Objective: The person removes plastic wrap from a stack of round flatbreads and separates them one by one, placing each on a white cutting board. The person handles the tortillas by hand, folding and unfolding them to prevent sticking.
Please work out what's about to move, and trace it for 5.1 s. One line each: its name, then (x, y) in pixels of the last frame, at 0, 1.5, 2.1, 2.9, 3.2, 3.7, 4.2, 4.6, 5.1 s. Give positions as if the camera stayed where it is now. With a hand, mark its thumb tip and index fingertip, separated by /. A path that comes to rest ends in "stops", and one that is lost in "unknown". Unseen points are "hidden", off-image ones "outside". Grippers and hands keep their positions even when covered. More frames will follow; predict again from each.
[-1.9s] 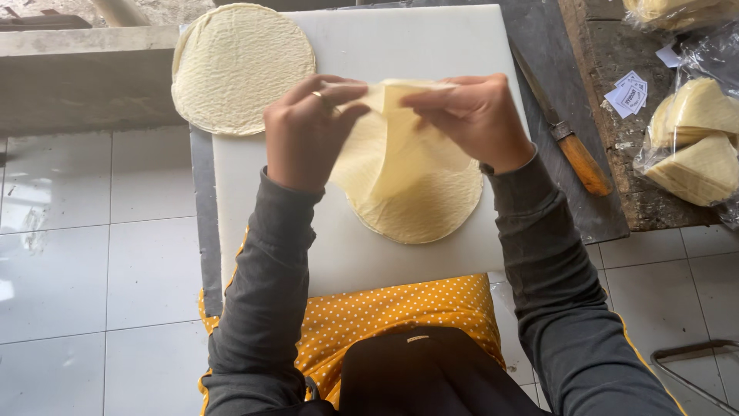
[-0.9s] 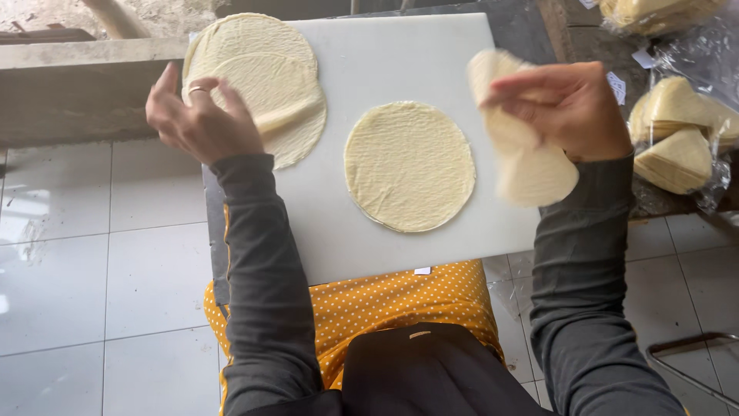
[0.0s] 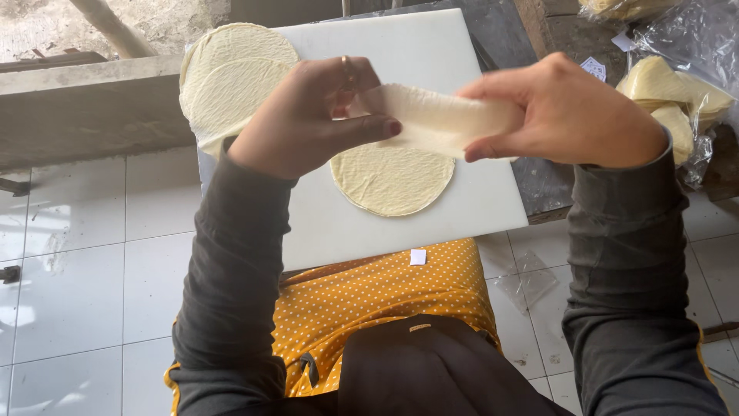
thin round flatbread: (436, 119) (395, 145) (395, 145) (395, 145) (395, 145) hidden hidden hidden hidden
thin round flatbread: (242, 106) (242, 106) (255, 107) (385, 228) (392, 237) (385, 134) (390, 131) (378, 144) (378, 144)
left hand: (388, 130)/(380, 110) (279, 111)/(273, 114) (204, 94)/(179, 108) (345, 213)/(332, 198) (351, 237)/(364, 221) (359, 120)/(365, 102) (345, 128)/(338, 96) (305, 98)/(290, 91) (286, 95)/(282, 88)
right hand: (469, 154)/(454, 97) (466, 174)/(450, 166) (477, 208)/(470, 199) (450, 181)/(375, 167) (419, 256)/(407, 241) (421, 121)/(426, 115) (436, 113)/(442, 109) (408, 126)/(416, 113) (370, 67)/(375, 64)

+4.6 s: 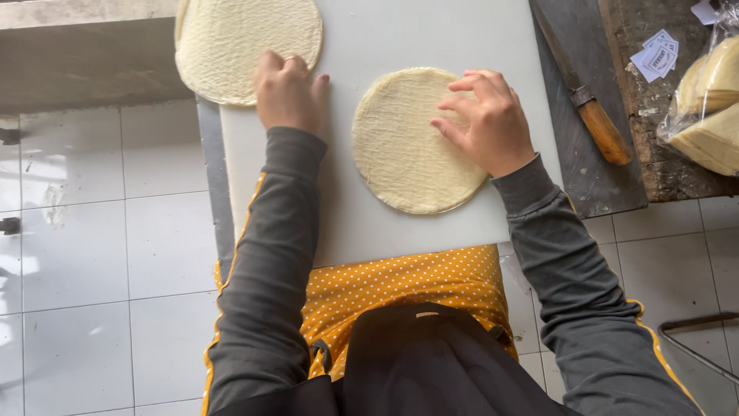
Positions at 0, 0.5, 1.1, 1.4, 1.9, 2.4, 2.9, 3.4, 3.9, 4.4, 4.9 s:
stack of round flatbreads: (248, 43) (246, 43) (291, 57) (306, 52) (307, 56) (304, 60) (302, 59) (312, 59) (321, 65) (341, 41) (355, 26)
left hand: (321, 77)/(304, 69) (299, 72)/(295, 63) (342, 75)/(341, 74) (359, 86)/(357, 86) (364, 100)/(354, 97) (335, 83)/(345, 77) (318, 77)/(328, 67) (326, 82)/(290, 45) (310, 68)/(246, 63) (360, 89)/(284, 23) (347, 66)/(343, 63)
right hand: (436, 118)/(446, 103) (398, 46)/(403, 43) (374, 66)/(361, 53) (372, 69)/(365, 61) (366, 88)/(364, 56) (367, 92)/(371, 54) (366, 91)/(374, 37) (365, 93)/(364, 21) (365, 108)/(385, 23) (354, 107)/(374, 45) (352, 78)/(361, 58)

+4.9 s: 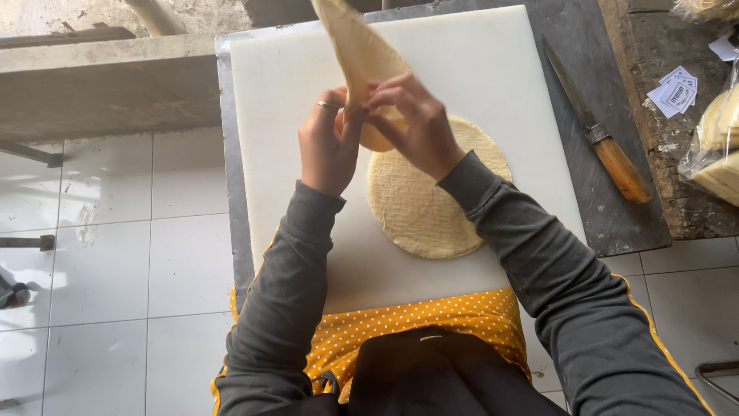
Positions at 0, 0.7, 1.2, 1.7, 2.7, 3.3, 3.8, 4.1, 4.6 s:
stack of round flatbreads: (367, 72) (439, 78) (409, 77) (386, 59) (373, 80) (317, 11) outside (256, 50) (288, 125)
thin round flatbread: hidden (472, 100) (460, 86) (429, 72) (418, 73) (468, 19) (489, 11) (492, 32) (594, 100)
left hand: (360, 104)/(356, 101) (467, 11)/(453, 20) (394, 5)/outside outside (393, 20)/(403, 9) outside outside (168, 31)/(172, 17) (297, 101)/(276, 77)
right hand: (364, 115)/(374, 97) (467, 28)/(493, 15) outside (462, 5)/outside (419, 17)/(426, 6) outside outside outside (602, 82)/(594, 73)

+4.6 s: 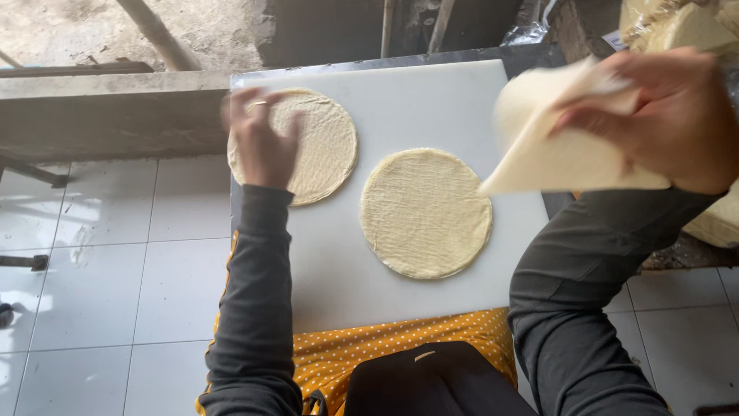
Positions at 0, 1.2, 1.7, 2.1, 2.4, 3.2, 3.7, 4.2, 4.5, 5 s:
stack of round flatbreads: (293, 147) (296, 128) (296, 128) (296, 128) (296, 128) (296, 128) (296, 128) (296, 128) (296, 128) (304, 130)
thin round flatbread: (566, 133) (430, 186) stops
thin round flatbread: (293, 147) (296, 128) (296, 128) (296, 128) (296, 128) (296, 128) (296, 128) (296, 128) (296, 128) (304, 129)
left hand: (304, 124)/(287, 103) (404, 232)/(406, 233) (391, 239)/(394, 236) (389, 174)/(376, 171) (389, 177)/(376, 165) (461, 240)/(454, 188) (445, 233)/(456, 201) (363, 134)/(349, 125) (358, 133)/(350, 127) (343, 120)/(338, 127)
right hand: (564, 117)/(559, 109) (486, 218)/(475, 214) (475, 228)/(469, 221) (466, 249)/(469, 235) (495, 219)/(504, 212) (545, 207)/(550, 207) (532, 203)/(537, 204) (423, 184)/(432, 140) (391, 126)/(393, 120) (364, 122)/(363, 116)

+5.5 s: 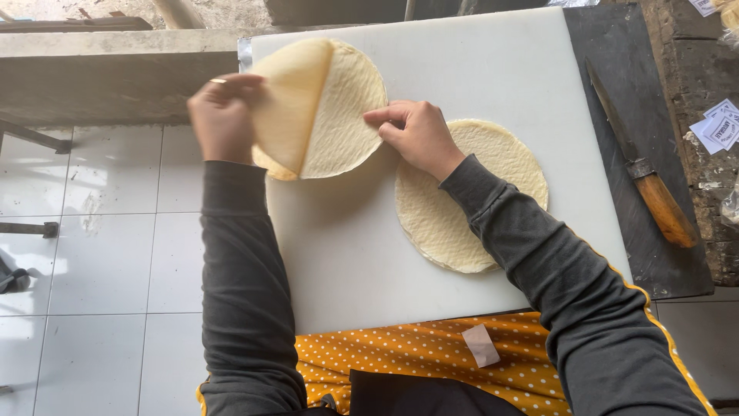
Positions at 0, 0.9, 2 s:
thin round flatbread: (289, 104) (146, 87) (449, 122)
left hand: (236, 103)/(252, 78) (89, 100)/(91, 83) (386, 129)/(390, 132)
right hand: (384, 125)/(368, 115) (382, 105)/(376, 75) (485, 135)/(505, 115)

